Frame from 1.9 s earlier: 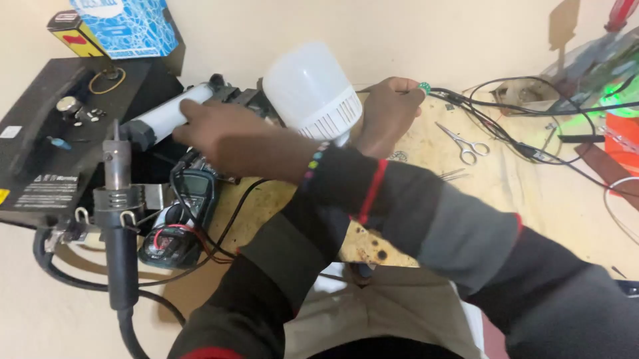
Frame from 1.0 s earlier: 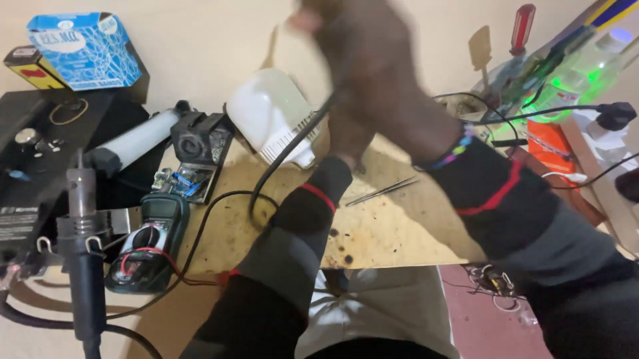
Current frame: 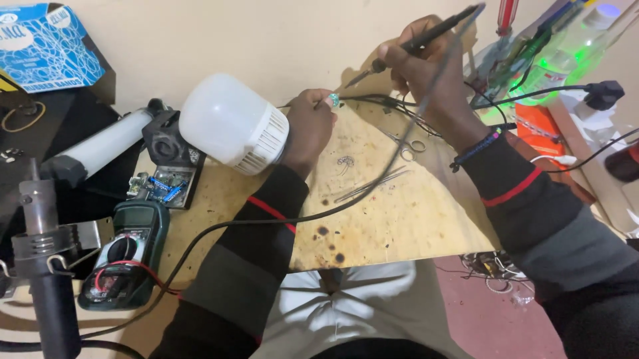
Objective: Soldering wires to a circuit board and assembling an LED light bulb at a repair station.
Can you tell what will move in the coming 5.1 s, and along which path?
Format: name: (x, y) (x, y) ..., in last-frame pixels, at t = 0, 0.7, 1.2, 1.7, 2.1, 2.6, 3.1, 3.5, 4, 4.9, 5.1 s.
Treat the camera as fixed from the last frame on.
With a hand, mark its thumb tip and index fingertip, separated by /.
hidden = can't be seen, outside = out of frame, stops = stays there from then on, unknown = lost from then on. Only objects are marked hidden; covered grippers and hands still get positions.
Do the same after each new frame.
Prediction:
black soldering iron: (404, 49) (395, 63) (393, 64) (391, 66) (390, 67) (395, 58) (396, 67) (403, 64) stops
small round green circuit board: (333, 100) (333, 99) (336, 100) (335, 100) (335, 101) (328, 100) (335, 99) (346, 77) (352, 63) stops
left hand: (324, 99)/(335, 96) (328, 98)/(334, 96) (328, 99)/(333, 95) (327, 100)/(331, 95) (327, 100)/(332, 96) (325, 100)/(332, 96) (327, 98)/(333, 93) (341, 79)/(341, 71) (350, 70)/(345, 59) stops
right hand: (383, 46)/(399, 48) (369, 65)/(376, 70) (368, 64)/(374, 72) (367, 63)/(372, 73) (365, 64)/(371, 74) (372, 54)/(381, 64) (373, 58)/(381, 72) stops

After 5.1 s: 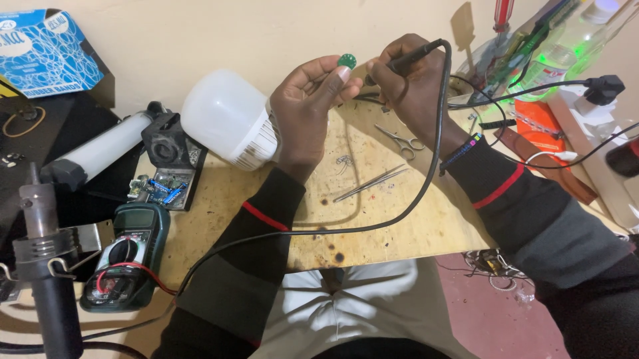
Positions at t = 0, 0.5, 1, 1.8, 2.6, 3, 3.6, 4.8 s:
black soldering iron: (396, 64) (397, 65) (395, 65) (393, 65) (377, 30) (143, 144) (120, 150) (136, 176)
small round green circuit board: (346, 62) (360, 69) (362, 72) (358, 73) (365, 103) (367, 112) (370, 112) (347, 96)
left hand: (346, 70)/(340, 60) (348, 80)/(353, 69) (356, 81)/(359, 72) (347, 82)/(355, 80) (349, 105)/(351, 96) (362, 110)/(368, 105) (364, 108)/(372, 107) (329, 99)/(341, 88)
right hand: (369, 57)/(379, 68) (371, 59)/(379, 69) (370, 60)/(379, 69) (368, 61)/(378, 69) (332, 25)/(346, 32) (138, 159)/(145, 163) (133, 157)/(119, 154) (354, 70)/(347, 74)

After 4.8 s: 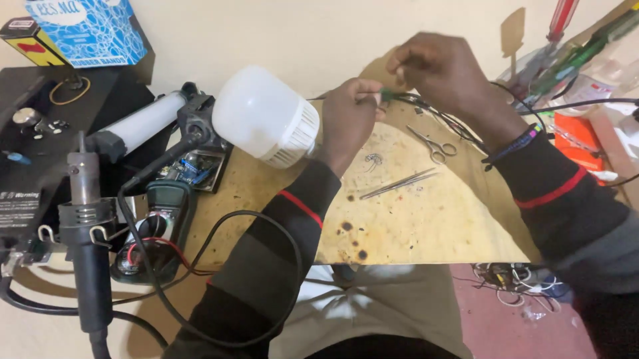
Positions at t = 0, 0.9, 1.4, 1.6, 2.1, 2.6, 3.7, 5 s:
small round green circuit board: (385, 96) (389, 107) (385, 50) (380, 51) (383, 53) (367, 43) outside (363, 30)
large white LED bulb: (267, 118) (267, 118) (267, 118) (267, 118) (270, 114) (355, 115) (387, 100) (342, 128)
left hand: (367, 97)/(379, 86) (363, 101)/(381, 95) (379, 55)/(382, 37) (372, 54)/(375, 37) (376, 54)/(381, 39) (359, 41)/(364, 33) (383, 13)/outside (352, 37)/(351, 32)
right hand: (397, 70)/(390, 73) (397, 104)/(388, 108) (374, 131)/(367, 126) (357, 167)/(343, 166) (358, 128)/(356, 132) (404, 61)/(404, 59) outside (382, 81)/(383, 60)

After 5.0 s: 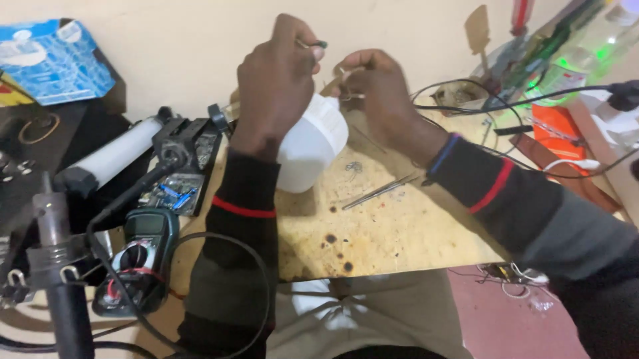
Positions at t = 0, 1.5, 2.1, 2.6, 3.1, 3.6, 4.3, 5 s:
small round green circuit board: (319, 44) (359, 71) (376, 66) (381, 77) (382, 78) (380, 73) (384, 64) (394, 52)
large white LED bulb: (310, 143) (309, 125) (294, 113) (294, 113) (293, 113) (293, 113) (298, 114) (302, 111)
left hand: (310, 51)/(308, 46) (355, 75)/(350, 79) (373, 73)/(378, 58) (378, 79)/(384, 66) (375, 79)/(384, 64) (373, 76)/(382, 65) (360, 74)/(362, 49) (374, 94)/(379, 96)
right hand: (348, 91)/(345, 70) (370, 124)/(361, 127) (366, 116)/(361, 113) (365, 114)/(366, 116) (366, 119)/(365, 115) (371, 114)/(368, 109) (381, 71)/(378, 89) (385, 63)/(408, 70)

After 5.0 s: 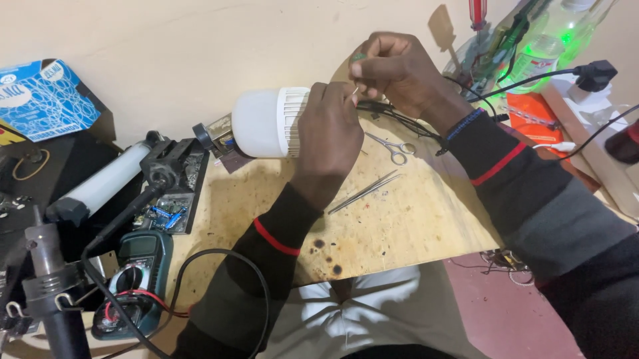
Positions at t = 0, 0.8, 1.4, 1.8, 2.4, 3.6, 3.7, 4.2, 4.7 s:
small round green circuit board: (357, 59) (353, 69) (349, 77) (364, 69) (360, 79) (358, 77) (355, 78) (352, 73) (348, 78)
left hand: (346, 100)/(352, 101) (327, 97)/(338, 93) (327, 99)/(325, 73) (341, 99)/(337, 80) (342, 100)/(334, 76) (342, 103)/(337, 83) (342, 102)/(337, 83) (336, 100)/(338, 85) (335, 99)/(335, 89)
right hand: (351, 71)/(373, 74) (351, 107)/(346, 111) (351, 78)/(362, 76) (373, 73)/(361, 60) (368, 88)/(352, 70) (363, 80)/(350, 72) (361, 85)/(348, 72) (354, 87)/(345, 63) (347, 84)/(341, 70)

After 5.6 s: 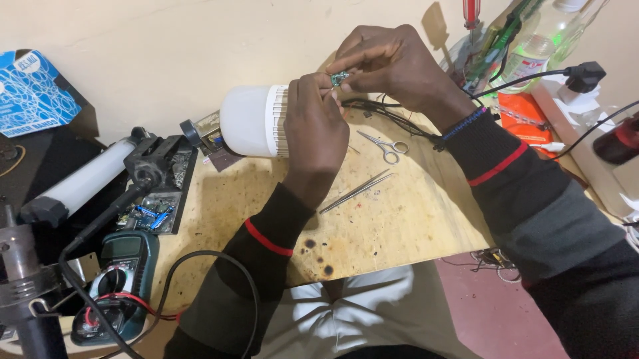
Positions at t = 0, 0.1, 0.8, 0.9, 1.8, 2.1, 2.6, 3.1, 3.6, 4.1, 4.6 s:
small round green circuit board: (339, 78) (340, 78) (339, 78) (339, 78) (346, 83) stops
left hand: (328, 97)/(329, 89) (328, 97)/(329, 88) (327, 97)/(329, 88) (327, 97)/(329, 88) (328, 95)/(338, 88) (328, 95)/(337, 87) (330, 93)/(335, 85) (332, 94)/(338, 88) (333, 95)/(338, 87) (334, 94)/(337, 86) (336, 95)/(347, 77)
right hand: (340, 80)/(329, 70) (340, 80)/(329, 70) (340, 82)/(329, 71) (340, 83)/(331, 72) (348, 84)/(340, 75) (350, 86)/(336, 78) (352, 92)/(334, 79) (351, 94)/(335, 84) (350, 95)/(334, 86) (352, 92)/(334, 83) (353, 95)/(341, 80)

